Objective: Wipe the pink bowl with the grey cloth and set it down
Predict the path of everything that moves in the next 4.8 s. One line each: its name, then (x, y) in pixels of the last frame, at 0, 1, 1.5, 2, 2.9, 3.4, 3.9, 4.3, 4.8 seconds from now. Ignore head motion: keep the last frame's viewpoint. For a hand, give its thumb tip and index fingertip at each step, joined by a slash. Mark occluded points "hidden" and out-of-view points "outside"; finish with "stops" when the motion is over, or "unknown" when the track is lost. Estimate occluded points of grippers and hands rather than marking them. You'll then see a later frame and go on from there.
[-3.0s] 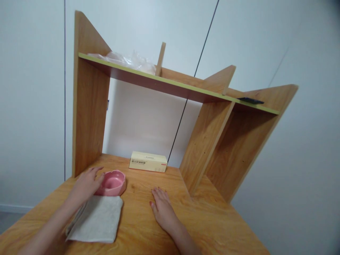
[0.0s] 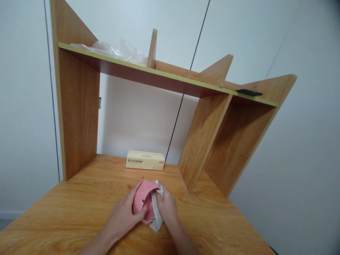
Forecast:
grey cloth: (157, 209) (155, 214) (156, 215) (155, 215) (155, 216) (158, 220) (159, 221) (155, 218) (156, 221)
right hand: (157, 191)/(155, 182) (159, 189)/(162, 178) (156, 191)/(162, 177) (158, 191)/(162, 178) (155, 191)/(166, 175) (158, 190)/(164, 176) (159, 190)/(163, 178) (159, 187)/(168, 175) (160, 191)/(165, 177)

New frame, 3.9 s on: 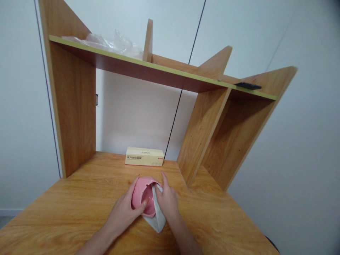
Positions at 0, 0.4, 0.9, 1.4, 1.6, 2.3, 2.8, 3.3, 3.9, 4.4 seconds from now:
pink bowl: (146, 197) (143, 189) (146, 190) (140, 191) (131, 183) (144, 186) (168, 186) stops
grey cloth: (158, 214) (154, 212) (155, 214) (154, 211) (150, 207) (151, 233) (152, 232) (152, 234) (164, 238) (175, 246)
left hand: (144, 198)/(138, 178) (144, 196)/(136, 177) (146, 199)/(134, 174) (135, 191)/(132, 176) (127, 181)/(121, 176) (140, 187)/(134, 177) (137, 204)/(144, 203) (140, 211)/(148, 214) (149, 228)/(156, 218) outside/(174, 245)
right hand: (157, 185)/(162, 174) (158, 182)/(166, 171) (159, 185)/(164, 172) (155, 182)/(161, 170) (155, 183)/(154, 187) (154, 184)/(151, 175) (179, 184)/(175, 185) (161, 197)/(161, 194) (185, 230)/(182, 227) (225, 254)/(215, 243)

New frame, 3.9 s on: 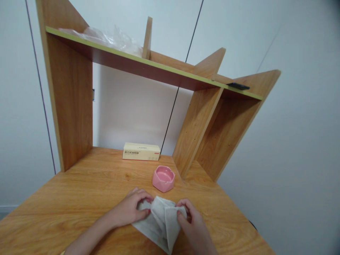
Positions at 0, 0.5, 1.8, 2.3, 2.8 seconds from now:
grey cloth: (160, 221) (170, 227) (172, 225) (153, 217) (150, 217)
left hand: (147, 213)/(154, 205) (157, 235)/(169, 226) outside/(183, 246) (139, 194)/(146, 192) (139, 195)/(139, 190)
right hand: (179, 213)/(176, 212) (212, 232)/(205, 225) (201, 231)/(210, 238) (156, 194)/(162, 192) (166, 205)/(169, 192)

